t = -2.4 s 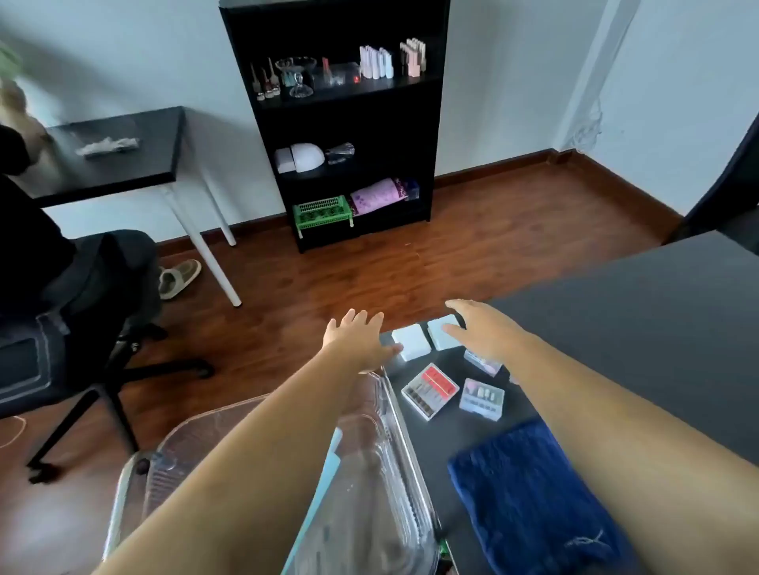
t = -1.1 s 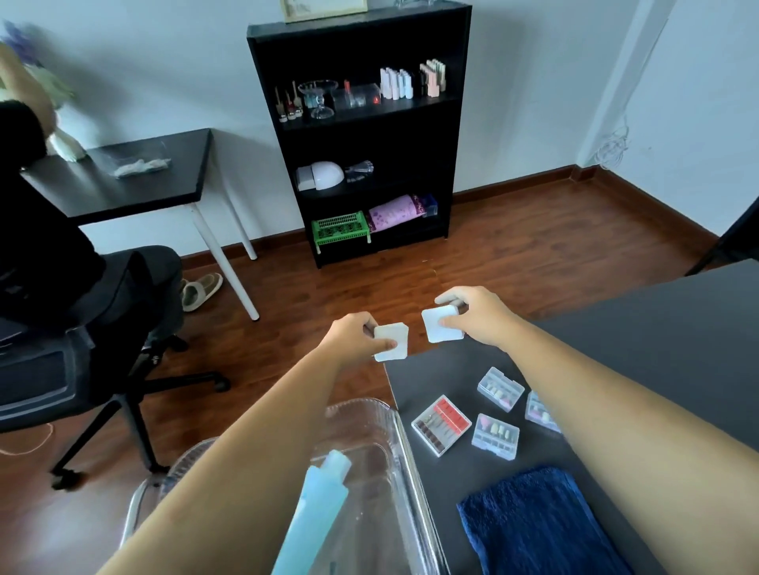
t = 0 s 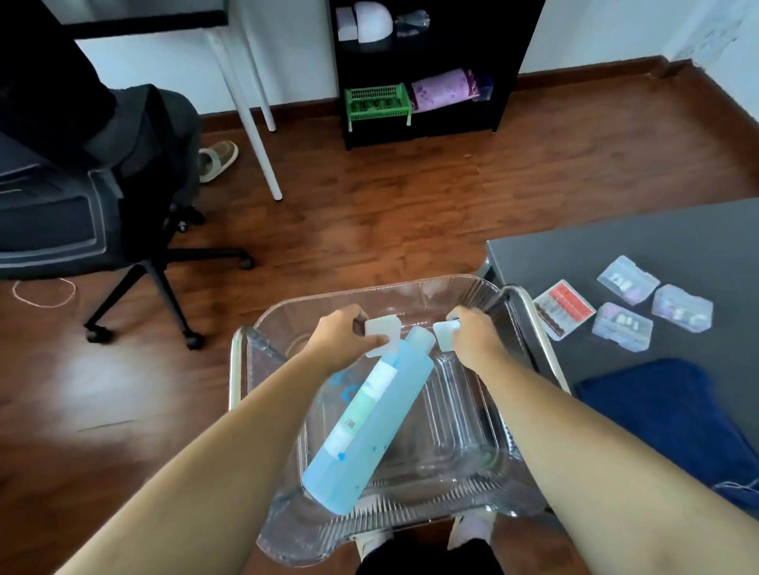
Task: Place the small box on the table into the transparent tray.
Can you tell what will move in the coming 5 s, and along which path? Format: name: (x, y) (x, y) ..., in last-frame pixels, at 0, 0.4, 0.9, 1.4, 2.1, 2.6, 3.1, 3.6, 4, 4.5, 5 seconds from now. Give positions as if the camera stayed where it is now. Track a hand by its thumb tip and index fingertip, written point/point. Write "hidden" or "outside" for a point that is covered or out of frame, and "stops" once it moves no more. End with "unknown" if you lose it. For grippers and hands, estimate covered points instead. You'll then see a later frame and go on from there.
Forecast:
small white square box: (383, 333) (385, 327) (382, 329) (402, 329) (480, 385) (474, 378) (474, 364) (467, 363) stops
flat case with red label: (561, 309) (561, 309) (561, 309) (561, 309) (561, 309) (561, 309) (561, 309) (561, 309) (561, 309) (566, 305) (568, 265)
small clear plastic box: (623, 326) (623, 326) (623, 326) (623, 326) (623, 326) (623, 326) (623, 326) (623, 326) (623, 326) (622, 325) (635, 285)
left hand: (387, 337)/(366, 330) (390, 328)/(371, 325) (386, 330)/(368, 325) (408, 337)/(386, 333) (488, 388)/(467, 381) (471, 397)/(459, 360) (463, 374)/(459, 357) (463, 362)/(452, 336) (529, 270)/(520, 244) (575, 331)/(540, 288) (570, 293)/(546, 246)
right hand: (469, 333)/(451, 319) (479, 335)/(468, 313) (458, 337)/(450, 330) (476, 326)/(462, 305) (524, 331)/(515, 301) (524, 331)/(514, 303) (522, 329)/(513, 304) (529, 325)/(520, 302) (641, 302)/(635, 279) (618, 338)/(617, 300) (634, 302)/(630, 270)

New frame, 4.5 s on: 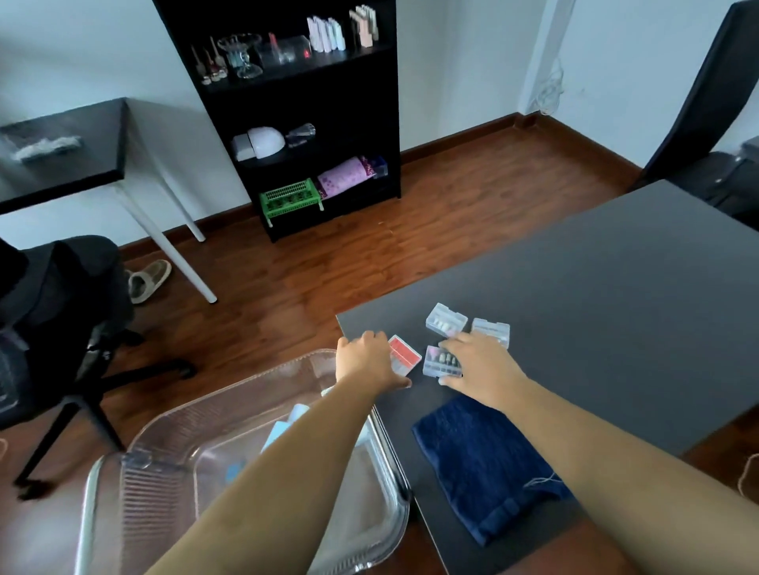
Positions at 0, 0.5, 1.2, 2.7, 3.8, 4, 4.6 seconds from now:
flat case with red label: (401, 356) (364, 330) (252, 453) (365, 475) hidden hidden hidden
small clear plastic box: (442, 363) (416, 334) (320, 456) (324, 402) (327, 452) (344, 469) (348, 469)
left hand: (411, 377)/(382, 346) (371, 353)/(348, 319) (256, 477)/(239, 440) (359, 495)/(347, 460) (288, 470)/(271, 430) (290, 466)/(274, 421) (291, 462)/(278, 423)
right hand: (438, 375)/(438, 342) (418, 348)/(414, 322) (324, 467)/(315, 433) (334, 395)/(325, 381) (339, 445)/(324, 430) (356, 460)/(339, 439) (356, 451)/(346, 435)

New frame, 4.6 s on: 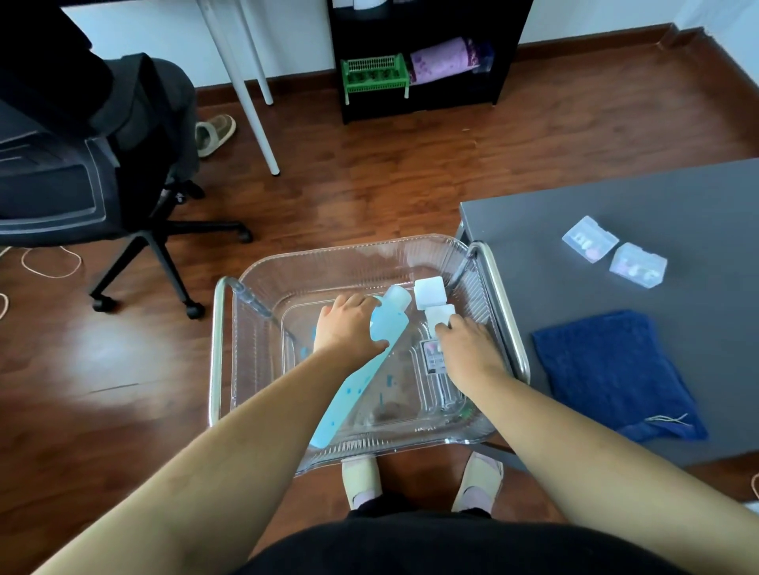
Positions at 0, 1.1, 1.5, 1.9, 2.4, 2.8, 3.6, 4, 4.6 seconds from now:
small clear plastic box: (589, 238) (601, 239) (591, 245) (534, 209) (372, 322) (364, 367) (407, 368) (455, 381) (455, 385)
small clear plastic box: (638, 264) (641, 263) (634, 264) (587, 227) (421, 349) (437, 391) (451, 393) stops
left hand: (388, 335)/(378, 297) (592, 253)/(600, 207) (584, 251)/(586, 233) (525, 222)/(529, 202) (372, 337)/(369, 304) (366, 380)/(362, 346) (405, 380)/(401, 346) (455, 393)/(449, 357) (455, 400)/(444, 367)
right hand: (452, 343)/(440, 327) (639, 273)/(643, 235) (635, 268)/(635, 246) (591, 238)/(587, 209) (431, 352)/(431, 333) (444, 392)/(431, 360) (457, 322)/(441, 310) (486, 300)/(484, 255) (486, 296)/(480, 253)

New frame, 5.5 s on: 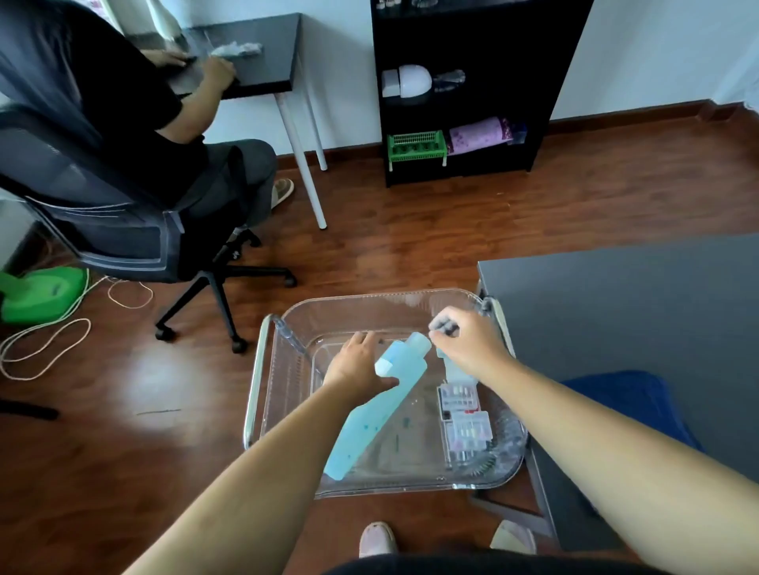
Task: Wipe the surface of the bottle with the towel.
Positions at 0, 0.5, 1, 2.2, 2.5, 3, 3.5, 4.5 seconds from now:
light blue plastic bottle: (374, 409) (372, 406) (353, 368) (349, 346) stops
dark blue towel: (629, 415) (629, 415) (629, 415) (629, 415) (629, 415) (623, 448) (639, 404) (394, 358)
left hand: (400, 379)/(380, 341) (397, 386)/(383, 354) (371, 363)/(342, 320) (502, 334)/(513, 263) (600, 412)/(610, 354) (586, 417)/(573, 376) (596, 365)/(587, 356) (344, 346)/(324, 328)
right hand: (435, 333)/(432, 334) (401, 371)/(408, 371) (364, 339)/(386, 318) (553, 329)/(562, 294) (652, 421)/(656, 377) (635, 406)/(634, 383) (673, 361)/(687, 361) (406, 306)/(402, 311)

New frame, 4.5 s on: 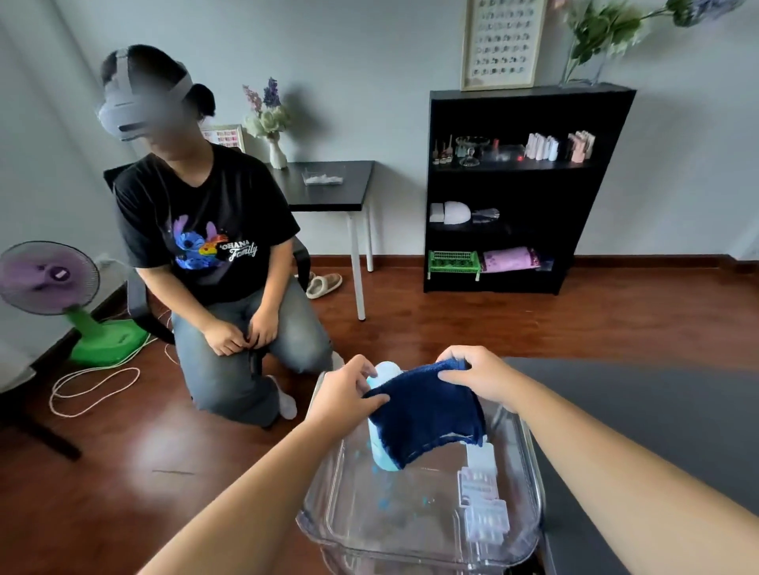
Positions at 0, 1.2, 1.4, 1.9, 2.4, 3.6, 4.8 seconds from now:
dark blue towel: (427, 411) (397, 418) (391, 417) (400, 412) (404, 406) (407, 411) (404, 419)
left hand: (387, 397)/(375, 379) (394, 380)/(389, 354) (397, 378)/(389, 353) (395, 376)/(395, 355) (397, 377)/(389, 357) (400, 380)/(392, 354) (411, 381)/(396, 361)
right hand: (440, 372)/(436, 375) (402, 397)/(397, 362) (401, 398)/(402, 362) (402, 390)/(393, 356) (395, 396)/(396, 356) (401, 392)/(400, 355) (397, 395)/(405, 357)

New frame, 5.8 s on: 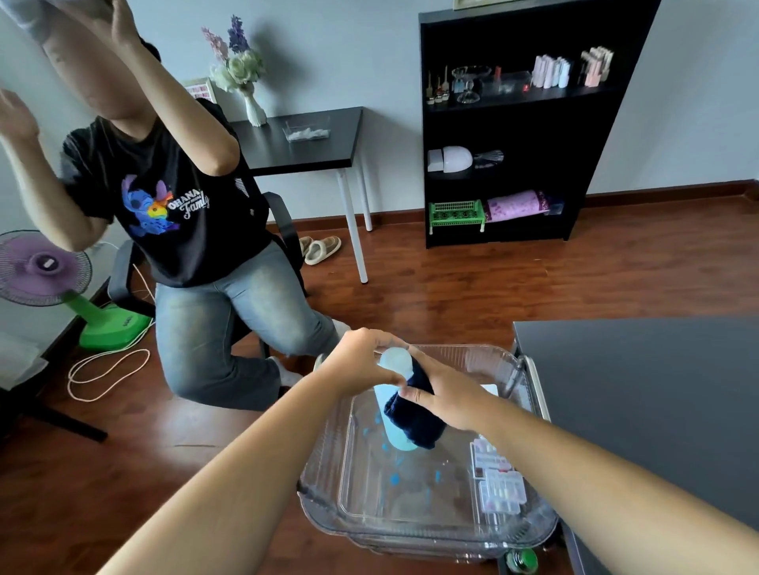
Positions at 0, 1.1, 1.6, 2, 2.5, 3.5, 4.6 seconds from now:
dark blue towel: (416, 409) (420, 398) (410, 402) (425, 397) (424, 398) (418, 380) (417, 396)
left hand: (407, 380)/(407, 346) (410, 374)/(398, 343) (412, 360)/(388, 340) (408, 380)/(406, 347) (403, 372)/(395, 340) stops
right hand: (396, 384)/(399, 337) (404, 399)/(402, 339) (397, 393)/(406, 340) (408, 407)/(394, 340) (413, 394)/(412, 342) (413, 366)/(415, 351) (411, 364)/(397, 342)

